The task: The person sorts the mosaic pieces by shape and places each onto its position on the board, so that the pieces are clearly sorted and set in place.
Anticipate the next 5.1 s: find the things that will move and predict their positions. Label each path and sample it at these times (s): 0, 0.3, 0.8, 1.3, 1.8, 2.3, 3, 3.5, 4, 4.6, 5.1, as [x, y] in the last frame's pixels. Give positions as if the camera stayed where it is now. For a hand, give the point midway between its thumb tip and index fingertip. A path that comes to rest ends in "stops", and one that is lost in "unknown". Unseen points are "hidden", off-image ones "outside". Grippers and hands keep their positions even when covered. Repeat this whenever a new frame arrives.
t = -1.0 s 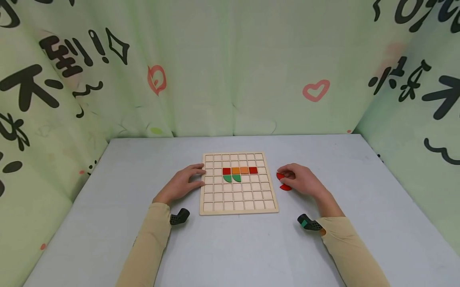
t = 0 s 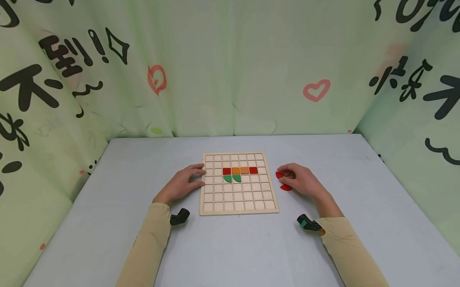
red quarter-circle mosaic piece: [280, 175] [279, 175] [279, 174] [274, 171] [257, 173] [250, 177] [247, 179] stops
right hand: [284, 175] [283, 174] [283, 173] [277, 170] [260, 173] [254, 178] stops

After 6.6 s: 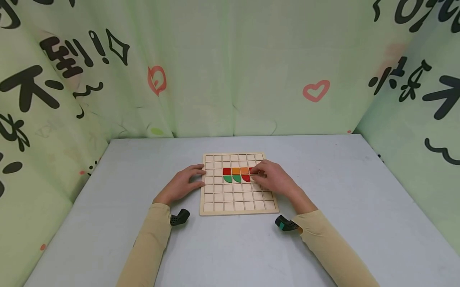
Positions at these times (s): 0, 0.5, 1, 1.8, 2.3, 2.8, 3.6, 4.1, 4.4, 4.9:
red quarter-circle mosaic piece: hidden [286, 187] [286, 187] [284, 183] [283, 182] [282, 181] [269, 180] [262, 178] [260, 178] [256, 179]
right hand: [257, 175] [285, 173] [291, 185] [287, 183] [288, 181] [286, 181] [272, 180] [265, 178] [264, 179] [261, 180]

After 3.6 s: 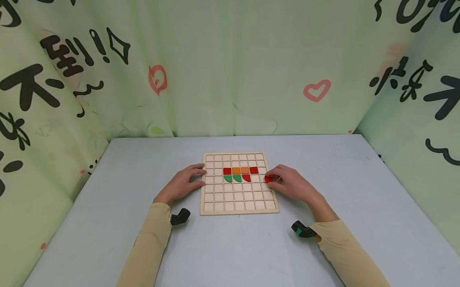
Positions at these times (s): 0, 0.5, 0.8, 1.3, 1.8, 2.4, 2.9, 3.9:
red quarter-circle mosaic piece: [269, 179] [262, 177] [260, 177] [257, 178] stops
right hand: [272, 180] [266, 178] [264, 179] [261, 180] [259, 179] [260, 178] [261, 177] [262, 175]

